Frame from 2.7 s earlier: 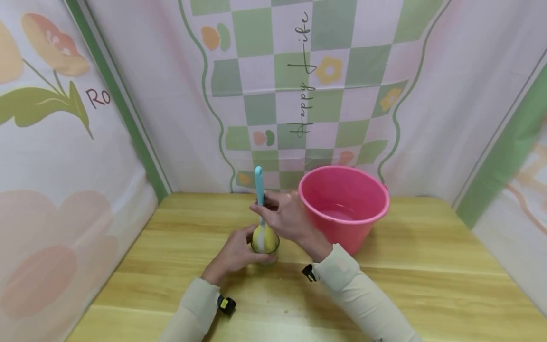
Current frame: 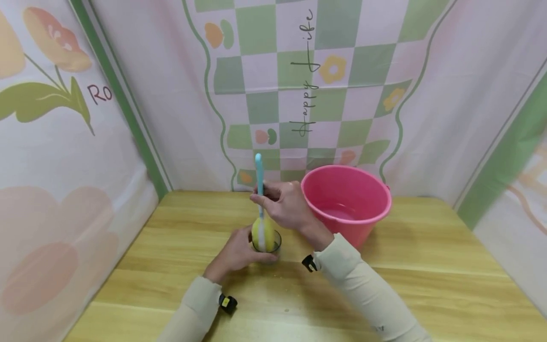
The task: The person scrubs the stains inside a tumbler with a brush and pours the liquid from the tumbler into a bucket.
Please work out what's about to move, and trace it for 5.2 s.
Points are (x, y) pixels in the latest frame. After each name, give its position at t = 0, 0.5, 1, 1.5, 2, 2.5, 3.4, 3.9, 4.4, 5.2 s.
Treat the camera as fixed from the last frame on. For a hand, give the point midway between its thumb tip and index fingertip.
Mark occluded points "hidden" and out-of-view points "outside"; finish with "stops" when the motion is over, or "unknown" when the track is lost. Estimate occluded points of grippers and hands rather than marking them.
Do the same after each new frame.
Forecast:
yellow sponge brush with blue handle: (261, 204) (274, 207) (262, 203) (269, 214) (268, 201) (260, 216) (263, 207) (270, 214) (274, 199) (279, 190)
right hand: (263, 197) (275, 203) (263, 196) (270, 210) (269, 190) (261, 212) (264, 201) (270, 209) (277, 188) (282, 178)

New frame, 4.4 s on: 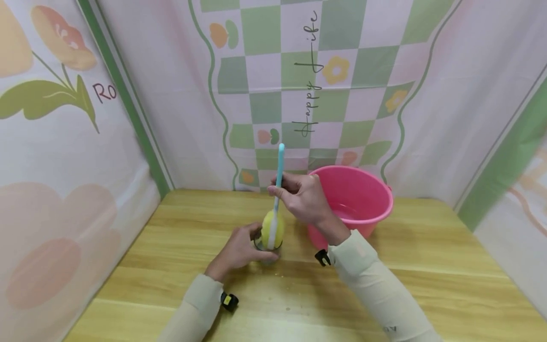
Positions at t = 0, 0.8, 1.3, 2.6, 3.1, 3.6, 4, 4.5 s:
yellow sponge brush with blue handle: (277, 199) (282, 189) (289, 196) (297, 267) stops
right hand: (280, 187) (285, 178) (291, 199) (304, 276) (329, 220) (389, 181) (395, 185) (393, 185)

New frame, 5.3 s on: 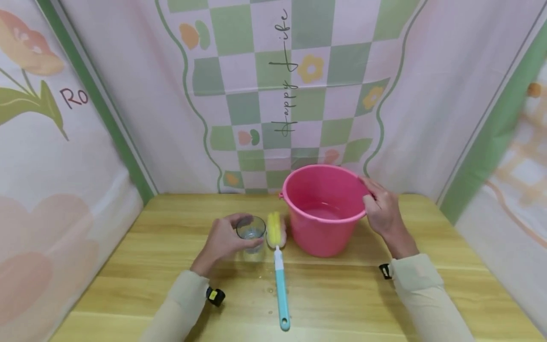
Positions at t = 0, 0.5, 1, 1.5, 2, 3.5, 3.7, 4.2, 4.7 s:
clear glass tumbler: (251, 233) (256, 204) (267, 181) (272, 165) (280, 162) (287, 164) (289, 166) (292, 172) (286, 166)
left hand: (270, 230) (274, 201) (286, 180) (287, 168) (292, 171) (303, 167) (303, 167) (309, 165) (312, 163)

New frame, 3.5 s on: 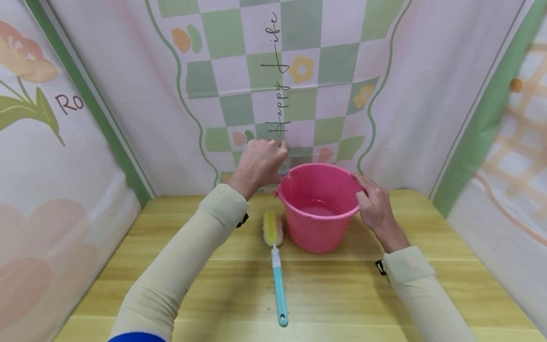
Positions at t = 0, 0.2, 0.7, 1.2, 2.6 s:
clear glass tumbler: (280, 163) (283, 165) (286, 170) (280, 165) (265, 169)
left hand: (296, 166) (297, 166) (302, 164) (305, 162) (283, 161)

